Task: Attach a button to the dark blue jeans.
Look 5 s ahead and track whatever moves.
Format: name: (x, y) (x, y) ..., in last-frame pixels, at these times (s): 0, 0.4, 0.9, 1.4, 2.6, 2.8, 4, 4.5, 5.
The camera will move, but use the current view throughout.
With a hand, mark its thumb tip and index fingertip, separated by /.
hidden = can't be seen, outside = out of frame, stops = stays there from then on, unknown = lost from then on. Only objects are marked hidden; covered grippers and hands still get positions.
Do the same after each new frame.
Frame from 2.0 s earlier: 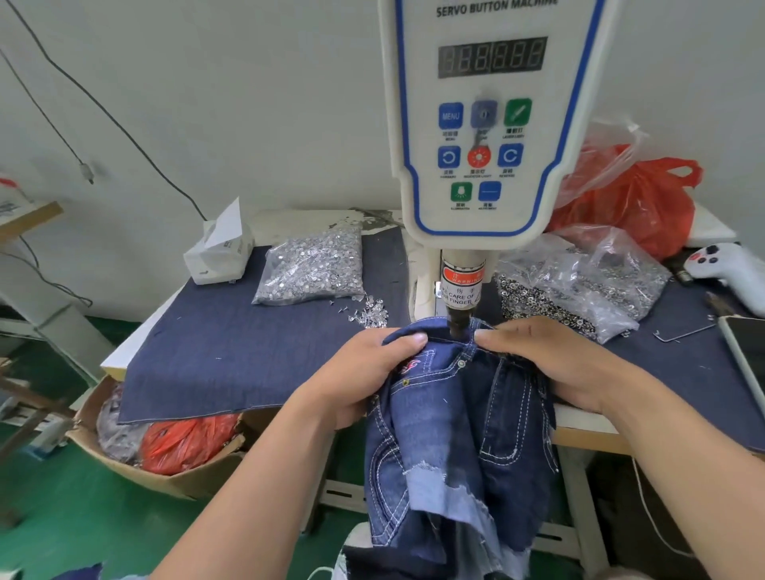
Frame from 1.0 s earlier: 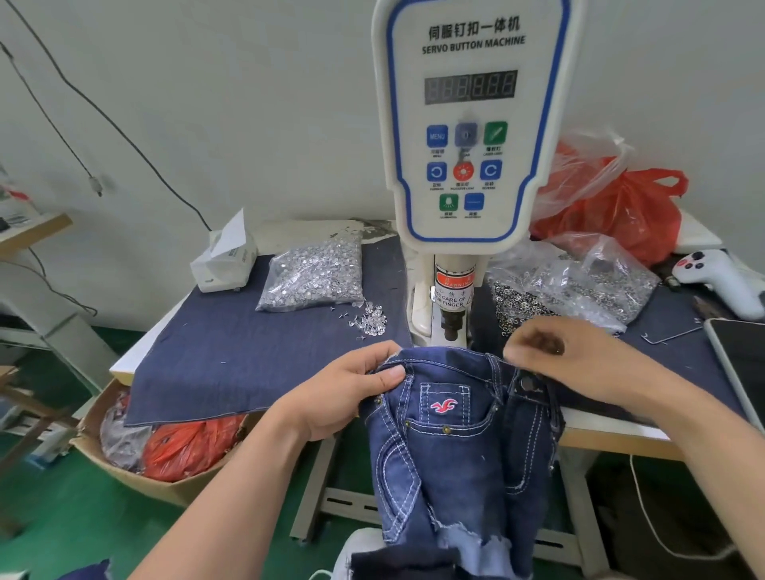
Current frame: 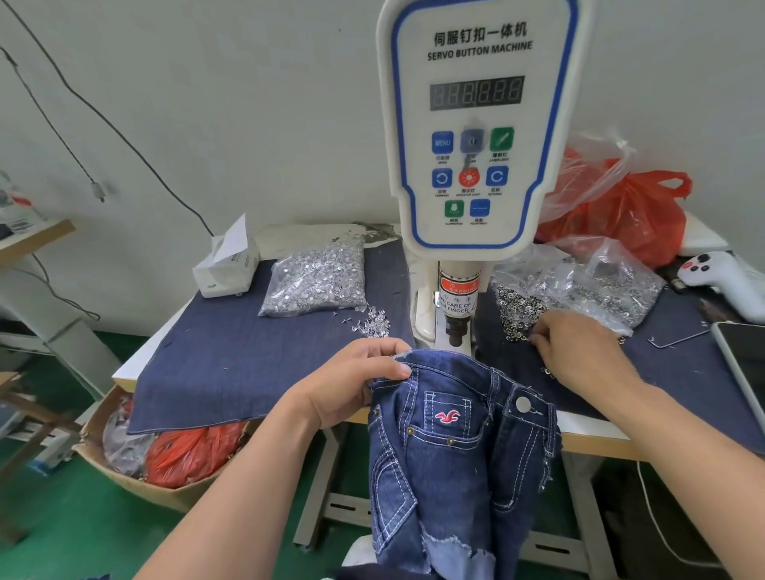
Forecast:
dark blue denim shorts: (460, 460) (433, 467) (422, 469) (418, 474) (408, 479) (408, 485) (452, 518) (474, 504) (451, 462)
small silver rivet cap: hidden hidden (476, 333) (458, 347) hidden hidden hidden hidden hidden
left hand: (416, 371)/(417, 369) (402, 387)/(408, 381) (400, 387)/(409, 382) (399, 388)/(408, 383) (387, 379)/(401, 370) (382, 391)/(396, 375) (437, 456)/(433, 452) (437, 435)/(424, 434) (426, 356)/(424, 378)
right hand: (537, 337)/(538, 341) (547, 325)/(556, 341) (473, 332)/(474, 346) (454, 345)/(448, 351) (445, 460)/(453, 452) (466, 439)/(479, 442) (464, 449)/(467, 450) (489, 424)/(486, 427) (475, 358)/(469, 364)

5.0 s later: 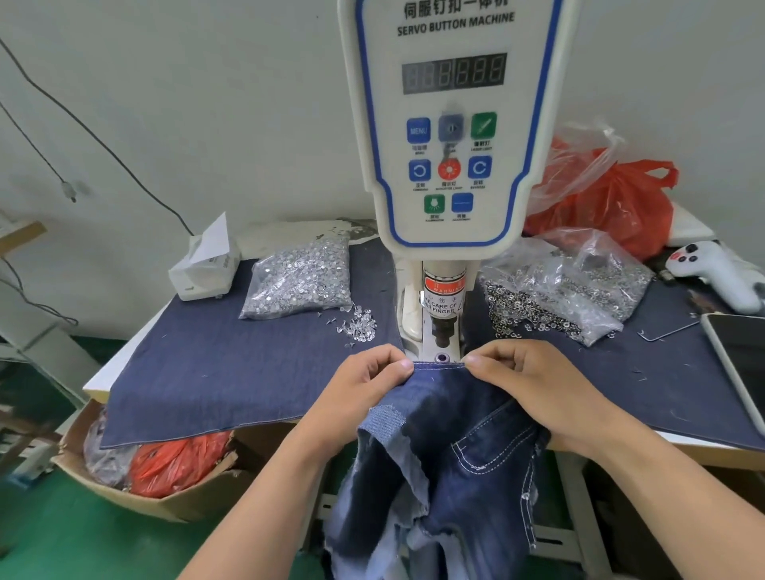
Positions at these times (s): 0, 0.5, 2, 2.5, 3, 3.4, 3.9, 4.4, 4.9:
dark blue denim shorts: (440, 469) (442, 463) (426, 470) (422, 461) (440, 472) (456, 487) (457, 492) (459, 496) (460, 500)
left hand: (413, 359)/(410, 382) (414, 360)/(411, 380) (440, 373)/(438, 370) (410, 355)/(418, 358) (385, 341)/(392, 352) (349, 336)/(351, 337) (380, 329)/(385, 325) (438, 354)/(443, 349) (425, 346)/(434, 339)
right hand: (463, 359)/(457, 365) (469, 352)/(460, 361) (442, 374)/(437, 365) (442, 368)/(446, 350) (443, 412)/(452, 411) (455, 425)/(457, 425) stops

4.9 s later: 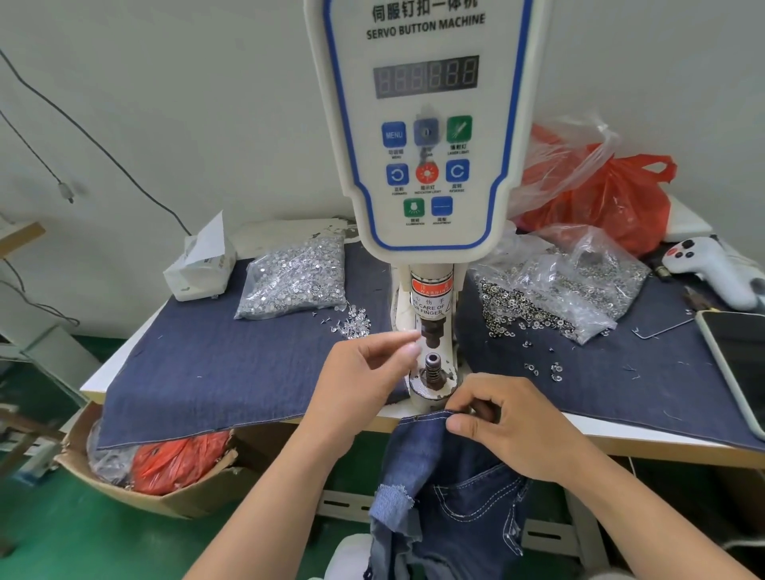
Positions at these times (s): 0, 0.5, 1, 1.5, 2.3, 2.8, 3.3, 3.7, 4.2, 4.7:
dark blue denim shorts: (449, 500) (440, 508) (452, 466) (443, 461) (443, 459) (441, 460) (442, 461) (441, 462) (442, 498) (464, 508)
left hand: (416, 347)/(425, 339) (431, 432)/(410, 426) (404, 348)/(400, 377) (400, 348)/(403, 376) (390, 346)/(405, 378) (389, 347)/(404, 376) (390, 348)/(402, 378) (393, 350)/(407, 375) (428, 386)/(436, 410) (429, 422)/(411, 418)
right hand: (447, 421)/(451, 425) (447, 442)/(464, 446) (461, 363)/(454, 370) (464, 351)/(455, 369) (472, 352)/(453, 356) (473, 353)/(453, 357) (472, 353)/(452, 361) (473, 359)/(455, 362) (444, 412)/(456, 421) (469, 430)/(511, 438)

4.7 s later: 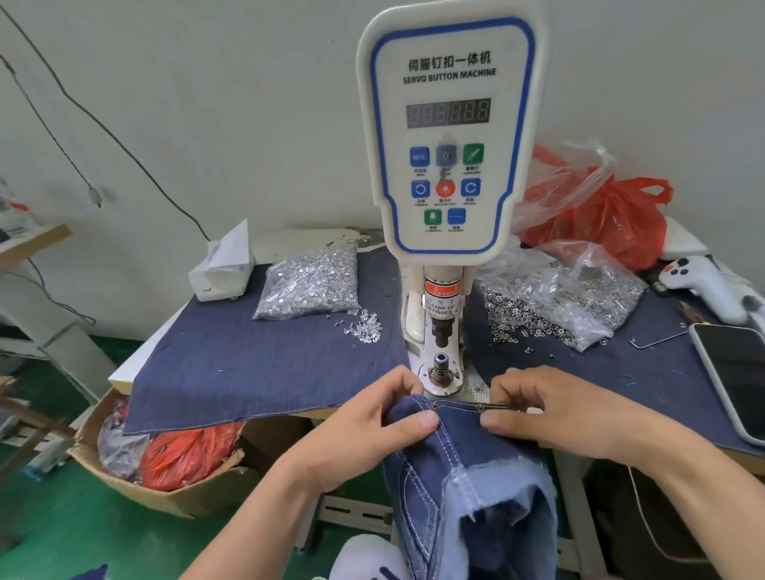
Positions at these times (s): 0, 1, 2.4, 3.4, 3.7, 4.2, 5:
dark blue denim shorts: (469, 488) (417, 481) (381, 476) (383, 480) (382, 480) (383, 482) (422, 480)
small silver rivet cap: hidden (452, 438) hidden hidden hidden hidden (421, 444)
left hand: (438, 410)/(421, 408) (393, 380)/(401, 361) (390, 353)/(387, 369) (389, 353)/(387, 371) (390, 353)/(388, 369) (390, 353)/(389, 369) (381, 351)/(394, 365)
right hand: (474, 419)/(512, 427) (447, 404)/(423, 392) (532, 343)/(535, 344) (450, 350)/(450, 357) (443, 351)/(446, 357) (443, 349)/(440, 356) (434, 420)/(434, 418)

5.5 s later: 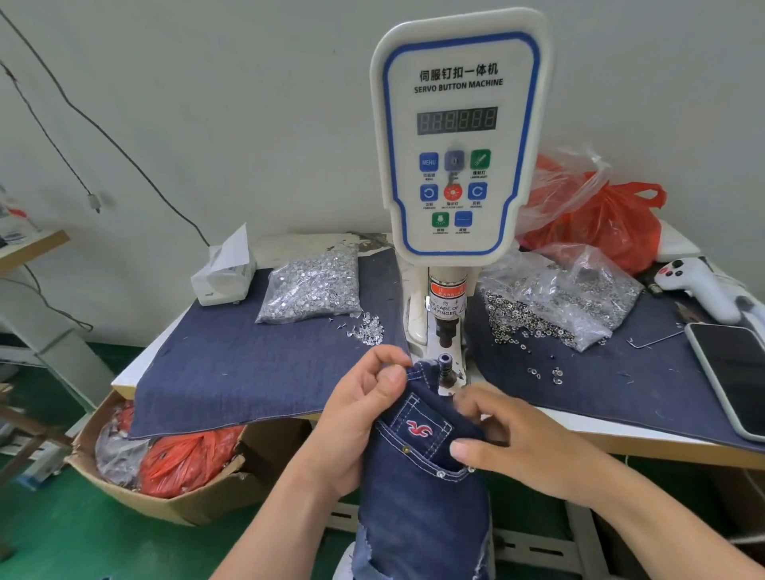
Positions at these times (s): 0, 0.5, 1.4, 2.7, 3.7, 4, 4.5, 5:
dark blue denim shorts: (424, 484) (486, 472) (492, 476) (498, 484) (481, 451) (466, 442) (462, 447) (460, 447)
small silver rivet cap: (440, 474) hidden hidden hidden hidden hidden (465, 396) (464, 391)
left hand: (413, 373)/(412, 367) (372, 347)/(363, 364) (373, 324)/(377, 319) (428, 343)/(432, 344) (427, 367)/(438, 361) (410, 352)/(430, 353) stops
right hand: (450, 445)/(458, 434) (464, 412)/(472, 414) (469, 410)/(474, 412) (467, 411)/(468, 409) (474, 360)/(463, 372) (465, 339)/(456, 359) (463, 370)/(469, 378) (469, 361)/(476, 368)

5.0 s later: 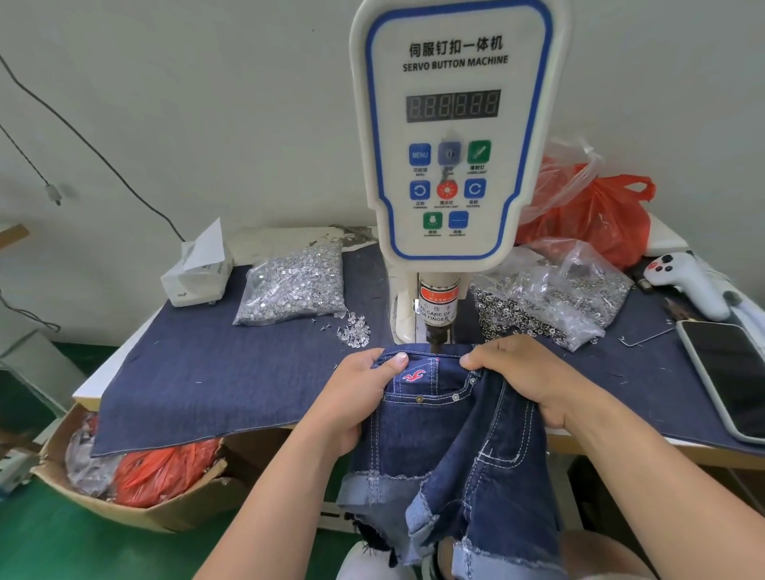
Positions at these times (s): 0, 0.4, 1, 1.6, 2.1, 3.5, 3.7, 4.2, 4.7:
dark blue denim shorts: (452, 457) (452, 457) (449, 455) (450, 455) (452, 450) (351, 490) (351, 491) (350, 495) (376, 498)
left hand: (402, 356)/(417, 361) (402, 357)/(416, 363) (403, 358)/(418, 362) (404, 357)/(417, 362) (400, 375)/(412, 378) (337, 361)/(332, 363) (333, 363)/(333, 366) (339, 358)/(344, 360) (415, 363)/(415, 360)
right hand: (461, 366)/(469, 375) (463, 366)/(471, 375) (460, 369)/(474, 373) (459, 370)/(471, 372) (458, 373)/(471, 378) (444, 356)/(444, 367) (436, 356)/(436, 365) (437, 354)/(433, 363) (441, 351)/(435, 359)

